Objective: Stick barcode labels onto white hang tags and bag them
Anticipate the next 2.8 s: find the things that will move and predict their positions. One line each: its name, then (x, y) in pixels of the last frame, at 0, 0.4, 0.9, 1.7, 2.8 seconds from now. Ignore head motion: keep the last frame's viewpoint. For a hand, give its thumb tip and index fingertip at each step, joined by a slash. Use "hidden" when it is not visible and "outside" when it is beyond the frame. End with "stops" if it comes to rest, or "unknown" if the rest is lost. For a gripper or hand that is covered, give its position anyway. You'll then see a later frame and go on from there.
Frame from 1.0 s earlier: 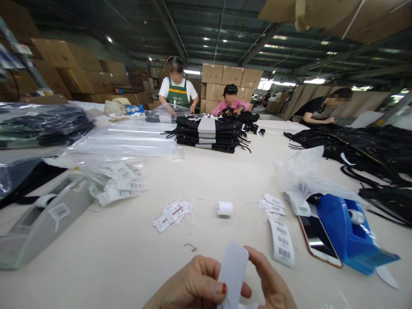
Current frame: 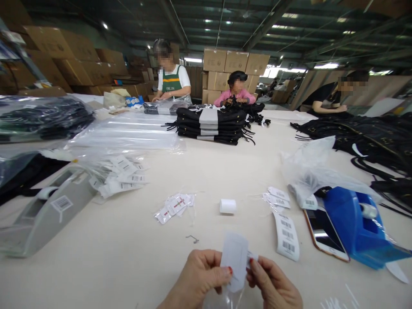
white hang tag in clear sleeve: (234, 261) (237, 279) (236, 290) (235, 289) (230, 283)
barcode sticker: (248, 288) (250, 280) (242, 290) (238, 290) (231, 282)
left hand: (235, 269)/(231, 276) (240, 295)/(229, 294) (241, 307)/(231, 304) (239, 299)/(226, 301) (230, 286)/(220, 297)

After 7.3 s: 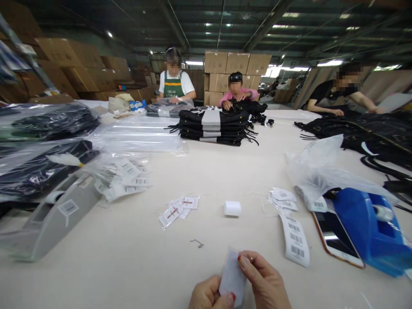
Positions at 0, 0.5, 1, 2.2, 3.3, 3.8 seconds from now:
curled barcode label strip: (232, 209) (232, 209) (232, 209) (232, 209) (240, 233) (227, 280)
white hang tag in clear sleeve: (233, 277) (237, 276) (231, 283) (225, 272) stops

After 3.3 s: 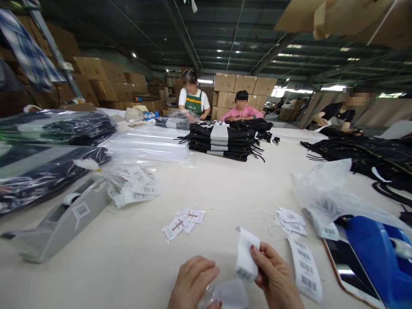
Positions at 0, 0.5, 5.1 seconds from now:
curled barcode label strip: (247, 255) (235, 306) hidden
right hand: (251, 246)/(248, 249) outside outside/(240, 279)

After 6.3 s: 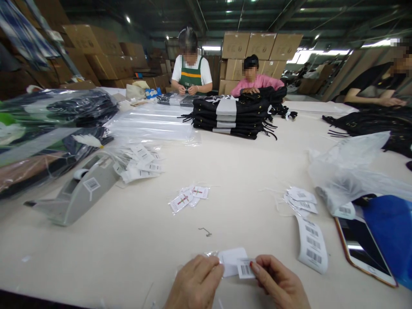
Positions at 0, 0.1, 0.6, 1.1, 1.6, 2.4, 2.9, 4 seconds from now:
white hang tag in clear sleeve: (232, 261) (232, 260) (228, 260) (229, 260) (224, 258) (234, 265) (223, 264) (229, 272)
barcode sticker: (247, 269) (240, 264) (234, 263) (234, 263) hidden hidden (226, 264) hidden
left hand: (215, 280)/(225, 269) (220, 278)/(227, 274) (217, 273)/(221, 279) (221, 279)/(229, 264) (217, 281)/(228, 263) (213, 273)/(221, 259) (214, 277)/(215, 258) (235, 281)/(231, 265)
right hand: (251, 260)/(252, 270) (247, 257)/(248, 267) (237, 255)/(241, 267) (237, 255)/(238, 266) (235, 275)/(234, 257) (234, 283)/(234, 259) (232, 281)/(235, 257) (237, 274)/(232, 261)

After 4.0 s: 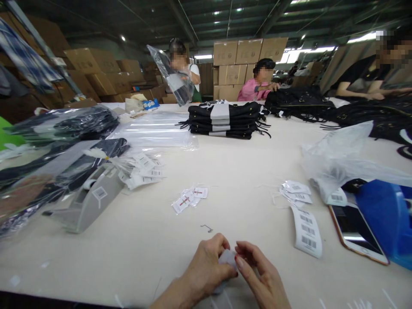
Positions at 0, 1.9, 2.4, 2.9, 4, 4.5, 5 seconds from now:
white hang tag in clear sleeve: hidden (177, 199) (184, 218) (194, 243) hidden (233, 258) (241, 264)
red-printed hang tag in clear sleeve: hidden (184, 196) (213, 231) (215, 234) (208, 230) stops
left hand: (235, 269)/(231, 256) (184, 200)/(181, 204) (213, 241)/(210, 238) (195, 236)/(205, 249) unknown

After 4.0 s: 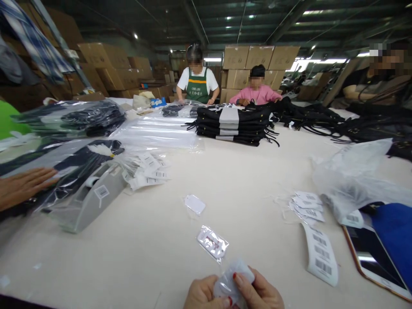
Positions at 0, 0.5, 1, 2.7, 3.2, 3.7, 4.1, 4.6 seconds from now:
curled barcode label strip: hidden hidden hidden hidden hidden hidden (343, 282) (345, 290)
long barcode label strip: (321, 254) (321, 254) (321, 254) (307, 258) (310, 261) (334, 279) (319, 258) (353, 254)
white hang tag in clear sleeve: hidden (242, 277) (251, 285) (260, 276) stops

